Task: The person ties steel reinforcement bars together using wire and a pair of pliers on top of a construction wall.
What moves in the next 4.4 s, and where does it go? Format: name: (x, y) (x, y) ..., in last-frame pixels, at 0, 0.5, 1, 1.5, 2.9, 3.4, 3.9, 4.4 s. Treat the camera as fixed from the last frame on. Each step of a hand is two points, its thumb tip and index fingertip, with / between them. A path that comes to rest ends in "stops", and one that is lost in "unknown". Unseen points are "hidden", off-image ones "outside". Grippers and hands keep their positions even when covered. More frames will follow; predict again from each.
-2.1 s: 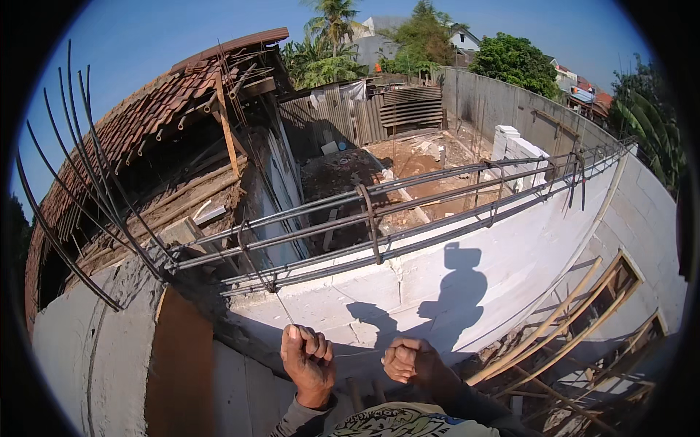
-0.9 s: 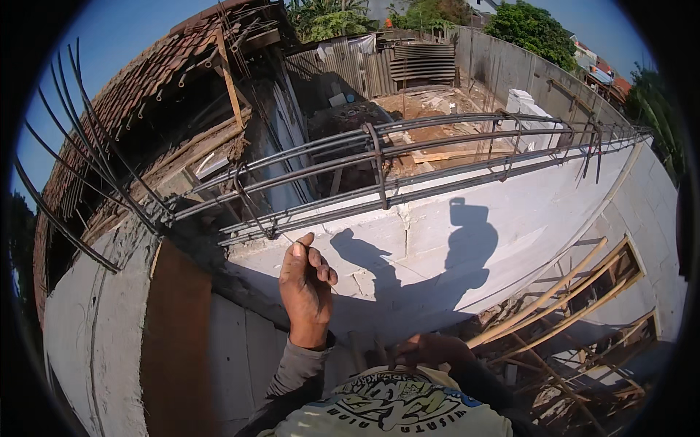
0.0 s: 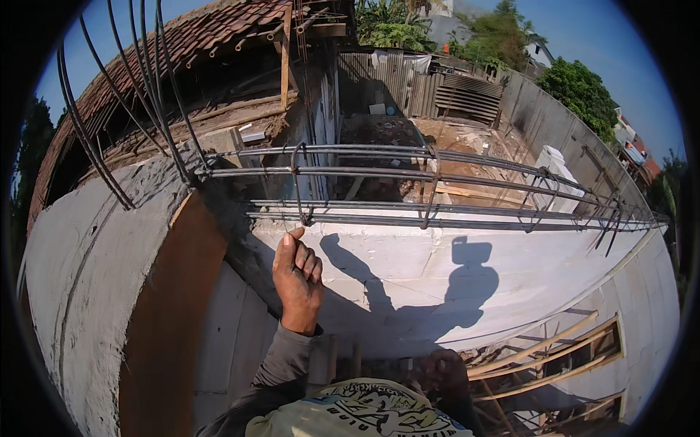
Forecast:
thin steel tie wire: (319, 282) (369, 291) (371, 269) (387, 307) (393, 308) (398, 310) (374, 299) (365, 276)
left hand: (285, 238)/(303, 232) (350, 262)/(365, 262) (369, 269)/(379, 267) (380, 314)/(382, 308) (392, 306)/(396, 315) (392, 305)/(400, 312) (299, 258)/(315, 249) (310, 252)/(329, 246)
right hand: (441, 358)/(430, 366) (439, 327)/(431, 332) (438, 327)/(428, 332) (390, 308)/(388, 315) (399, 292)/(392, 295) (402, 296)/(396, 297) (455, 319)/(451, 317) (433, 351)/(427, 354)

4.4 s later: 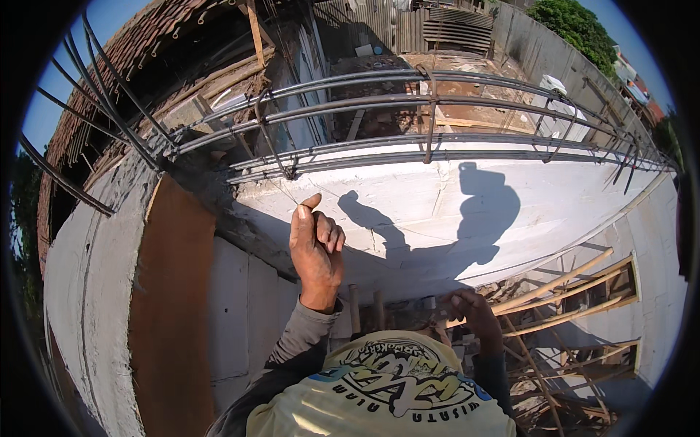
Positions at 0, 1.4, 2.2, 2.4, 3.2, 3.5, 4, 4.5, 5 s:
thin steel tie wire: (366, 227) (387, 256) (364, 235) (369, 192) (445, 254) (460, 267) (470, 265) (460, 274) (423, 274)
left hand: (299, 211)/(321, 199) (364, 227)/(381, 222) (370, 243)/(380, 231) (364, 222)/(371, 212) (430, 269)/(432, 263) (431, 287)/(433, 283) (419, 281)/(437, 280) (439, 283)/(438, 303) (415, 283)/(412, 298)
right hand: (454, 299)/(447, 302) (408, 289)/(405, 273) (400, 286)/(393, 276) (423, 309)/(417, 298) (478, 238)/(473, 235) (488, 224)/(484, 215) (501, 226)/(493, 218) (494, 236)/(486, 227) (443, 282)/(435, 270)

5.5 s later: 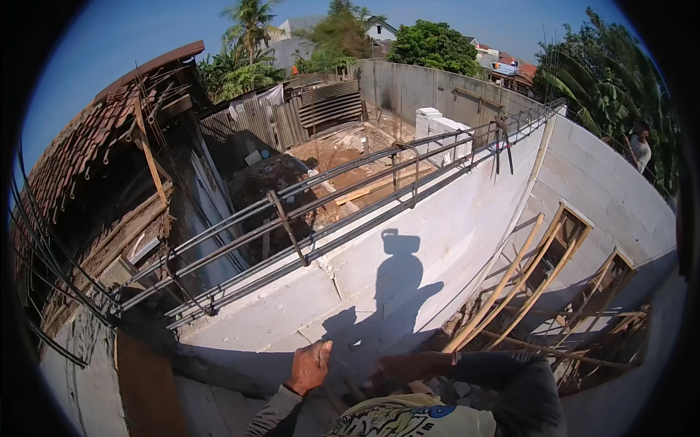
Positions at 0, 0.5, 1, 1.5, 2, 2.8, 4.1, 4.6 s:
thin steel tie wire: (337, 361) (339, 349) (335, 346) (339, 352) (333, 367) (367, 350) hidden hidden
left hand: (332, 349)/(327, 356) (322, 354)/(314, 362) (308, 356)/(301, 364) (308, 337)/(303, 345) (322, 335)/(311, 340) (346, 363)/(350, 360) (343, 187)/(332, 170) (342, 177)/(339, 170)
right hand: (370, 362)/(374, 362) (361, 342)/(361, 348) (361, 342)/(360, 357) (366, 362)/(367, 374) (373, 380)/(375, 387) (393, 346)/(393, 341) (479, 381)/(478, 381) (469, 348)/(465, 350)

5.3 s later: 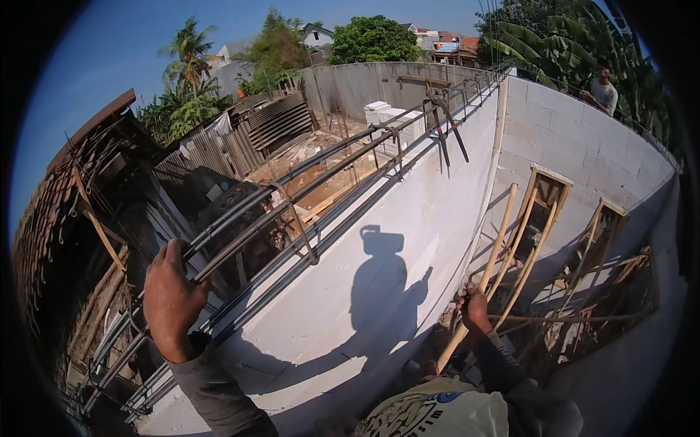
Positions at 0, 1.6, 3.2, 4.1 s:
thin steel tie wire: (464, 291) hidden hidden (373, 99)
right hand: (465, 286)/(461, 288) (383, 104)/(384, 111) unknown

